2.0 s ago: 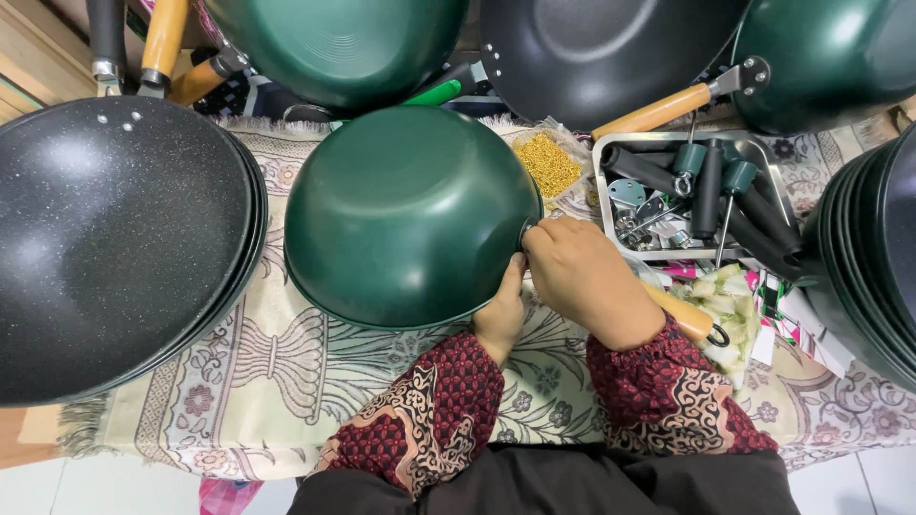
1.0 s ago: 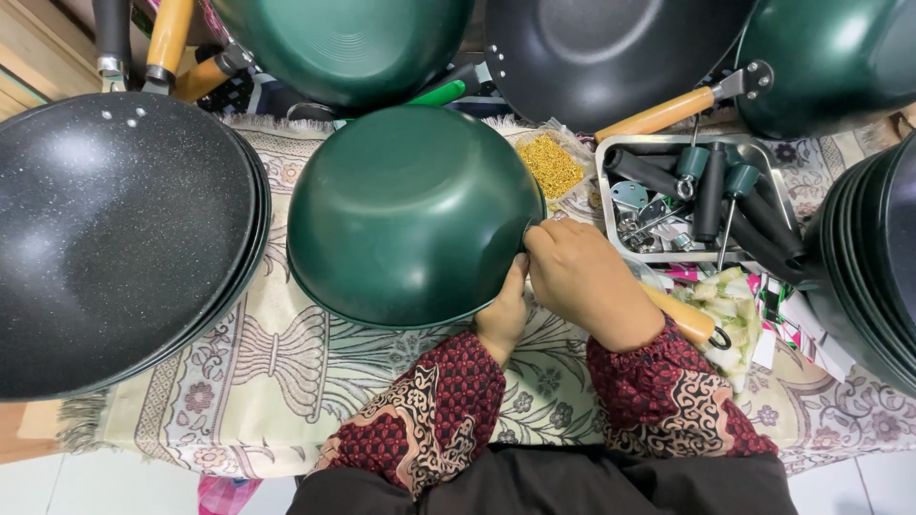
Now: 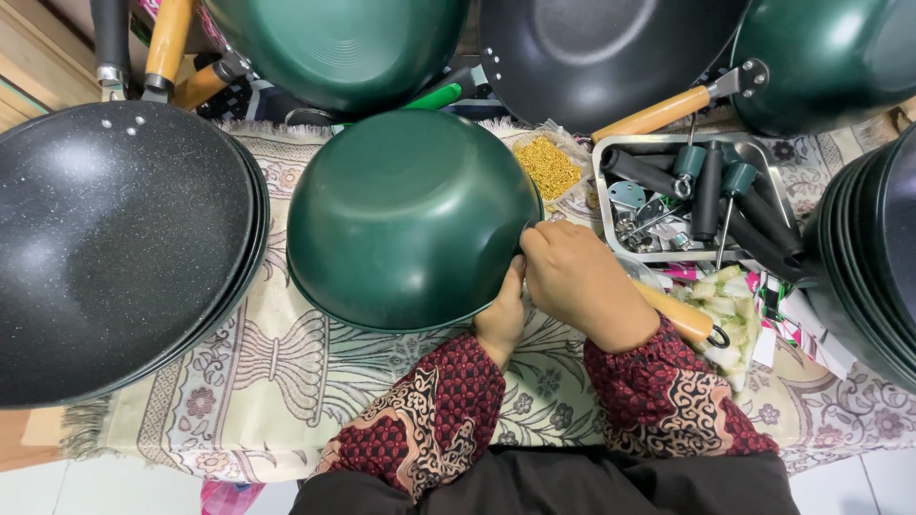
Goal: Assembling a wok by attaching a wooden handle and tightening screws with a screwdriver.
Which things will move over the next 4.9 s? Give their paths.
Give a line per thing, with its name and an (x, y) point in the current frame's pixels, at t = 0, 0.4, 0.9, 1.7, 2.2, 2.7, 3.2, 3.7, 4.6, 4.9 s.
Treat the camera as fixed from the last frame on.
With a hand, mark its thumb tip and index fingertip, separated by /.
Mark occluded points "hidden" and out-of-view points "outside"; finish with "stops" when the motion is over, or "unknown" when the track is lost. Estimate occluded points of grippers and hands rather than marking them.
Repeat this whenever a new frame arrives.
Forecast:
right hand: (531, 250)/(529, 252) (532, 250)/(530, 254) (530, 253)/(533, 256) (531, 249)/(531, 255) (533, 248)/(531, 253) (533, 247)/(533, 248) (532, 247)/(541, 253) (529, 243)/(532, 250) (548, 246)/(550, 243) (537, 240)/(537, 226)

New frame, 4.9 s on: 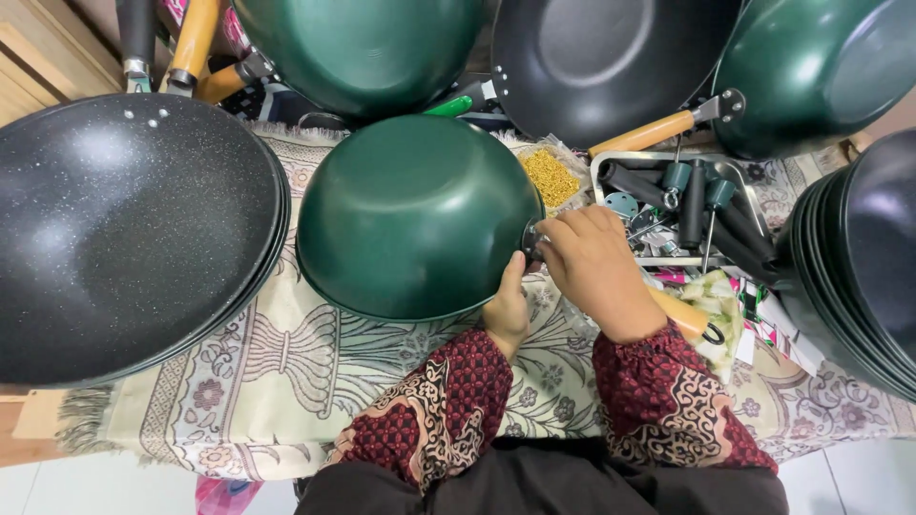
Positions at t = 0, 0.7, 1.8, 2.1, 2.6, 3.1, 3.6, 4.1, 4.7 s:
green wok with wooden handle: (419, 217) (417, 220) (411, 226) (425, 231) (430, 249) (431, 263) (434, 264) (442, 266) (452, 277)
left hand: (524, 253)/(518, 238) (524, 256)/(514, 244) (529, 268)/(521, 248) (503, 285)/(526, 279) (516, 310)/(500, 277) (458, 335)/(475, 305) (460, 347)/(471, 319) (481, 352)/(471, 321) (504, 366)/(502, 345)
right hand: (540, 242)/(541, 229) (552, 328)/(554, 317) (593, 293)/(590, 284) (585, 296)/(600, 300) (578, 360)/(569, 327) (521, 307)/(522, 296) (511, 322)/(504, 308) (527, 330)/(512, 312) (543, 328)/(532, 318)

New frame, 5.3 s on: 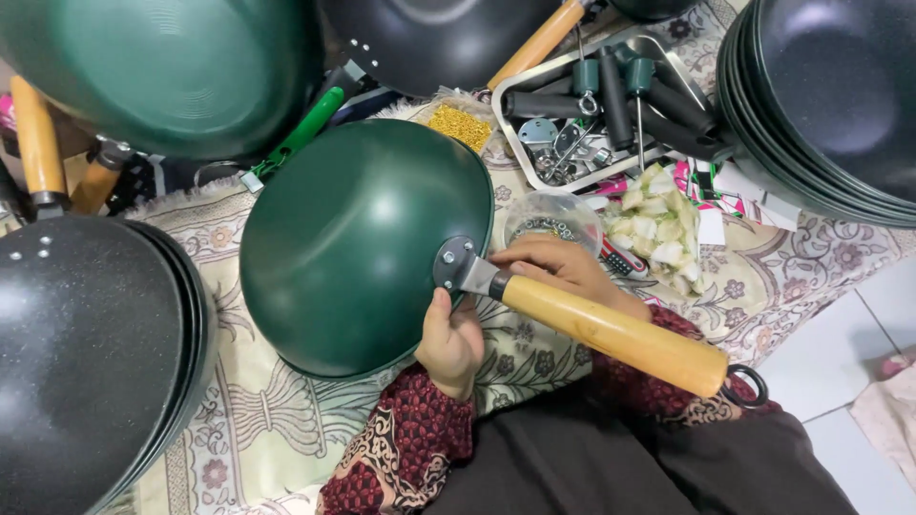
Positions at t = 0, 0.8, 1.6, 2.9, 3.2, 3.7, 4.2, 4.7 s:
green wok with wooden handle: (366, 248) (367, 238) (368, 236) (370, 235) stops
left hand: (450, 295)/(447, 261) (451, 304)/(440, 282) (454, 298)/(444, 278) (455, 297)/(441, 284) (457, 299)/(444, 288) (456, 291)/(443, 282) (458, 286)/(440, 272) (460, 287)/(440, 274)
right hand: (515, 262)/(494, 260) (607, 208)/(605, 202) (600, 205)/(594, 192) (533, 228)/(536, 233) (533, 231)/(535, 235) stops

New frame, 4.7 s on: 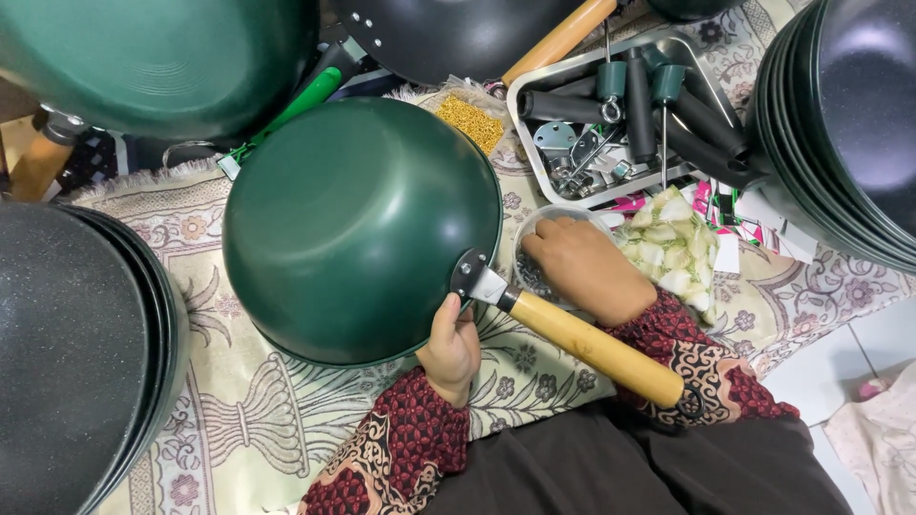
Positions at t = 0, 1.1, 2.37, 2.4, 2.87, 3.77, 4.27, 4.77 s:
right hand: (543, 247)/(538, 251) (534, 258)/(539, 251) (532, 263)/(540, 252) (532, 262)/(540, 252) (533, 263)/(542, 252) (534, 261)/(541, 254) (529, 260)/(534, 251) (540, 238)/(537, 231)

